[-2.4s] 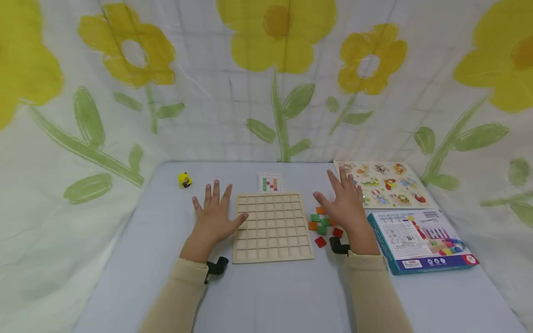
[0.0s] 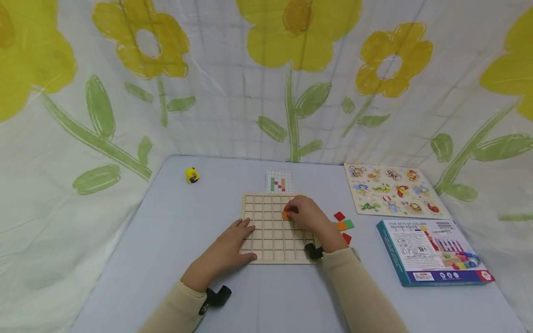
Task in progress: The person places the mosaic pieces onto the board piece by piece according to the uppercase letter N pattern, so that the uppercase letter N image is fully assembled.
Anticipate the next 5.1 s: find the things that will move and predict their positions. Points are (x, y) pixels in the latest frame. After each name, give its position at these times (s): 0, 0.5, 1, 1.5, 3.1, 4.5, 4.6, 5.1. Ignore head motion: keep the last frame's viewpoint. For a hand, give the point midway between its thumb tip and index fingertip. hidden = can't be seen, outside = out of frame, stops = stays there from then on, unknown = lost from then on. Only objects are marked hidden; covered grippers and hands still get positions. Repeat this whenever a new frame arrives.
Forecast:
orange square tile: (340, 227) (340, 227) (340, 227) (340, 227) (287, 225) stops
right hand: (282, 213) (308, 211) (337, 226) (337, 228) (284, 224) (313, 231) (314, 231) (309, 222)

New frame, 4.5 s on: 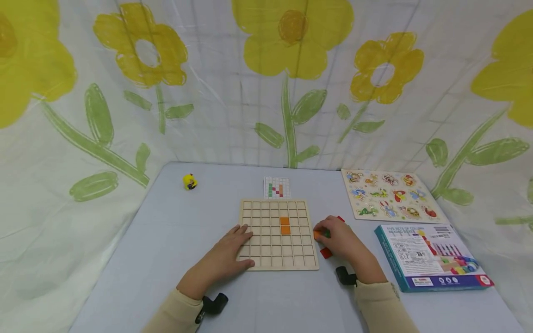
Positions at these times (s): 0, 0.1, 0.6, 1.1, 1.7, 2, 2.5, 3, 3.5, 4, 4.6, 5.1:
orange square tile: (317, 236) (317, 235) (311, 229) (285, 237) stops
red square tile: (341, 218) (341, 218) (341, 218) (341, 218) (341, 218) (341, 218) (341, 218) (339, 220) (338, 220) (314, 223) (287, 244) (287, 249)
right hand: (311, 236) (312, 236) (307, 227) (282, 234) (283, 237) (282, 238) (304, 221) (338, 218) (335, 220) (311, 222) (284, 243) (284, 247)

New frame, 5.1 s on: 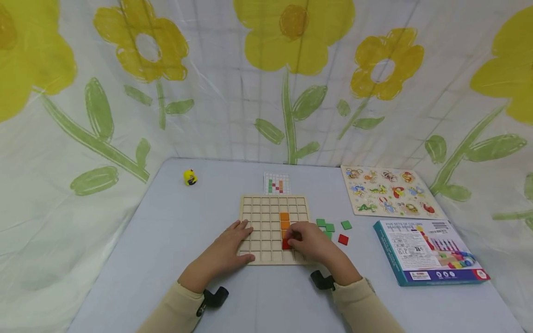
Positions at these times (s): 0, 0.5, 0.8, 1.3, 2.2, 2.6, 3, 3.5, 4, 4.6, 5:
red square tile: (343, 240) (343, 240) (343, 240) (343, 240) (342, 238) (343, 237) (330, 228) (276, 227) (276, 234) stops
right hand: (283, 242) (284, 242) (283, 243) (282, 246) (338, 237) (338, 239) (326, 229) (275, 226) (271, 232) (271, 234) (299, 223)

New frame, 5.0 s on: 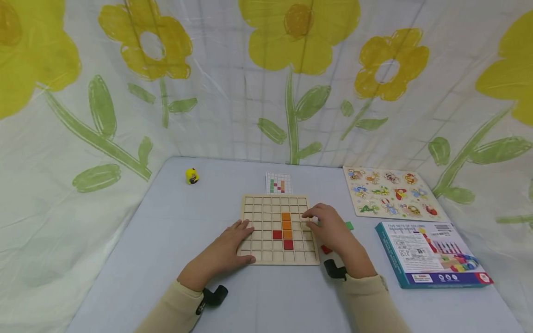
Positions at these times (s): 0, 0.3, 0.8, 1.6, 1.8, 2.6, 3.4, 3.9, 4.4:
red square tile: (326, 249) (326, 249) (327, 248) (283, 225) (270, 222) (267, 225) stops
right hand: (300, 223) (317, 241) (322, 249) (281, 225) (267, 221) (263, 225) (325, 215) (345, 226) (339, 224)

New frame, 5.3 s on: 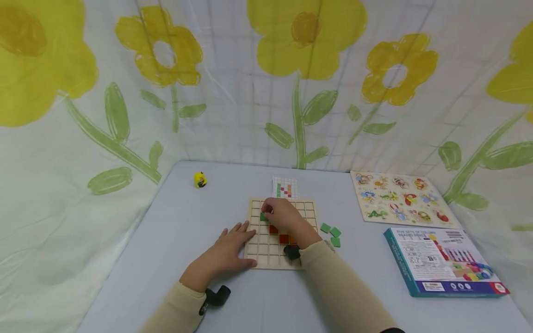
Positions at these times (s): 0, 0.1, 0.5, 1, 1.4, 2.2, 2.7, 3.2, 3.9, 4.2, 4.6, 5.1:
green square tile: (336, 232) (336, 232) (336, 232) (336, 232) (336, 232) (334, 232) (314, 221) (265, 224) (263, 229) stops
right hand: (260, 215) (259, 216) (261, 220) (271, 214) (324, 217) (331, 232) (311, 220) (263, 223) (260, 227) (260, 228) (274, 225) (326, 230)

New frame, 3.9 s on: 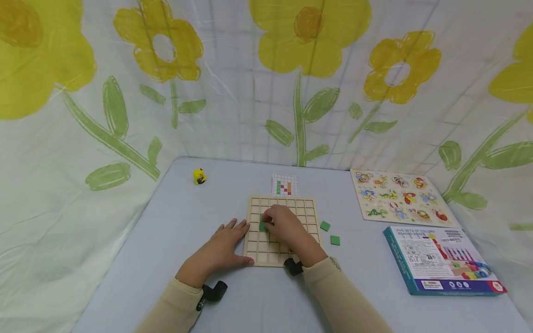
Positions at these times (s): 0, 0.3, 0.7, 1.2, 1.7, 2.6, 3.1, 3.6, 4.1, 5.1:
green square tile: (335, 240) (335, 240) (335, 240) (335, 240) (335, 239) (272, 231) (263, 236) stops
right hand: (260, 225) (260, 226) (274, 223) (326, 228) (330, 240) (270, 229) (259, 233) (258, 237) (298, 219) (323, 224)

